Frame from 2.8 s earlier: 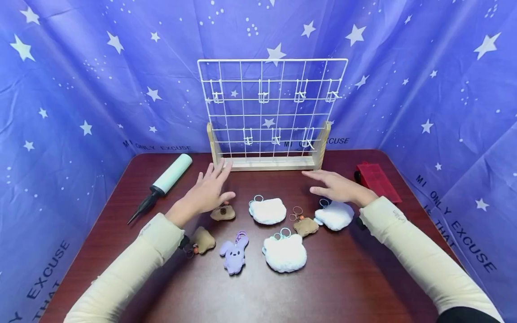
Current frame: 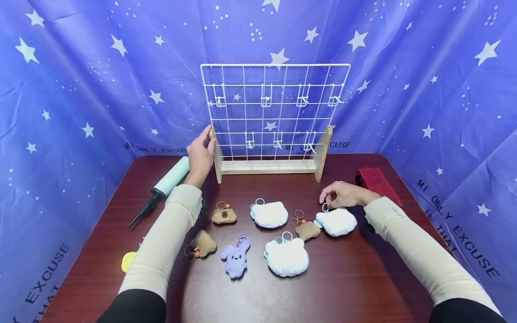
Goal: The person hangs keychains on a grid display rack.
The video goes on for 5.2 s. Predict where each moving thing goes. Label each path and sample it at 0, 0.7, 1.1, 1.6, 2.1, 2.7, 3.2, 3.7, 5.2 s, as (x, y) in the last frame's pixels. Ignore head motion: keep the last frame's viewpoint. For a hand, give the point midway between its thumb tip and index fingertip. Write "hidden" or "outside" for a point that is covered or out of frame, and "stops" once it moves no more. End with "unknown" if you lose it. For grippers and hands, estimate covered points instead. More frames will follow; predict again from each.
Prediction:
white plush cat-head keychain: (338, 222) (331, 216) (330, 212) (325, 197) (329, 189) (330, 169) (336, 158) (336, 147) (331, 131)
right hand: (330, 206) (330, 193) (332, 189) (334, 180) (339, 169) (344, 145) (348, 130) (350, 118) (347, 102)

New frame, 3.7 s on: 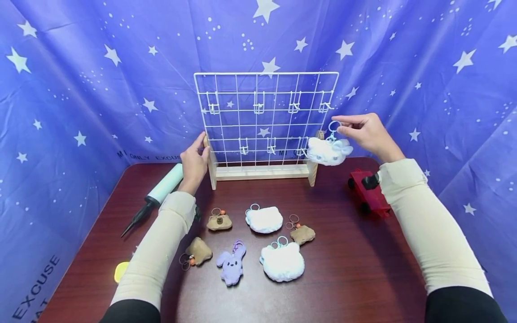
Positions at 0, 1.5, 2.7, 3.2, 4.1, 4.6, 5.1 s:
white plush cat-head keychain: (328, 152) (322, 136) stops
right hand: (340, 123) (337, 108) (338, 130) (323, 153) (311, 179) (304, 193) (299, 208)

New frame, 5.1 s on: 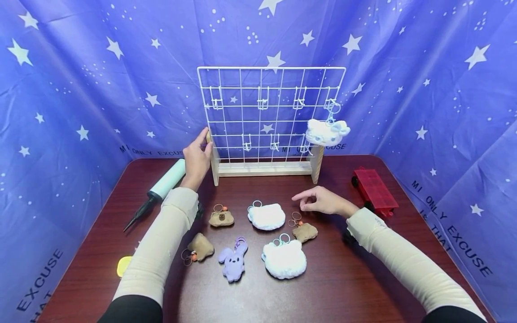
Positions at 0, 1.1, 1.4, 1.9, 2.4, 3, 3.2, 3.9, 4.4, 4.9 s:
brown plush capybara keychain: (305, 232) (305, 232) (305, 232) (305, 231) (303, 228) (298, 216) (296, 209) (296, 197) (297, 188) (299, 177)
right hand: (302, 206) (301, 217) (303, 217) (301, 215) (301, 208) (303, 199) (304, 195) (305, 180) (304, 170) (306, 157)

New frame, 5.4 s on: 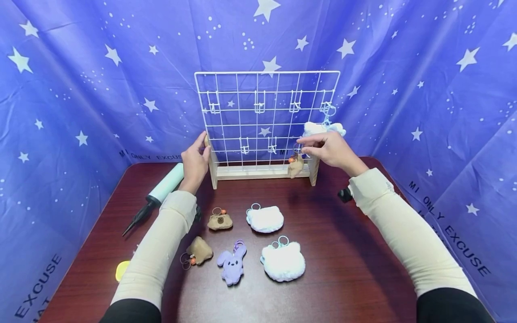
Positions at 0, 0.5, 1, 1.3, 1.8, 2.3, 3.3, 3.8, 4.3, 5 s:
brown plush capybara keychain: (295, 167) (295, 154) (294, 142) (297, 138) (295, 134) stops
right hand: (304, 146) (305, 133) (306, 119) (308, 113) (307, 109) (310, 110) (294, 148) (278, 163) (270, 175) (262, 192)

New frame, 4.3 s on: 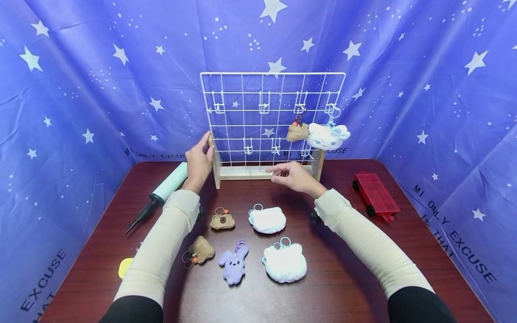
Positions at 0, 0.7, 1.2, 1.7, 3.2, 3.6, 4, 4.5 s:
right hand: (273, 176) (264, 193) (263, 201) (262, 205) (267, 207) (268, 205) (263, 201) (264, 194)

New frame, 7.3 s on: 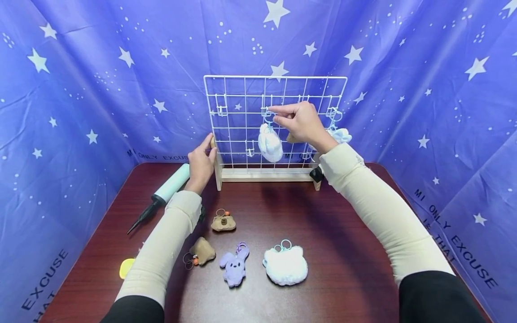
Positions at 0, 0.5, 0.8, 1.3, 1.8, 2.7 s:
right hand: (274, 113) (272, 109) (272, 110) (276, 112) (278, 122) (275, 163)

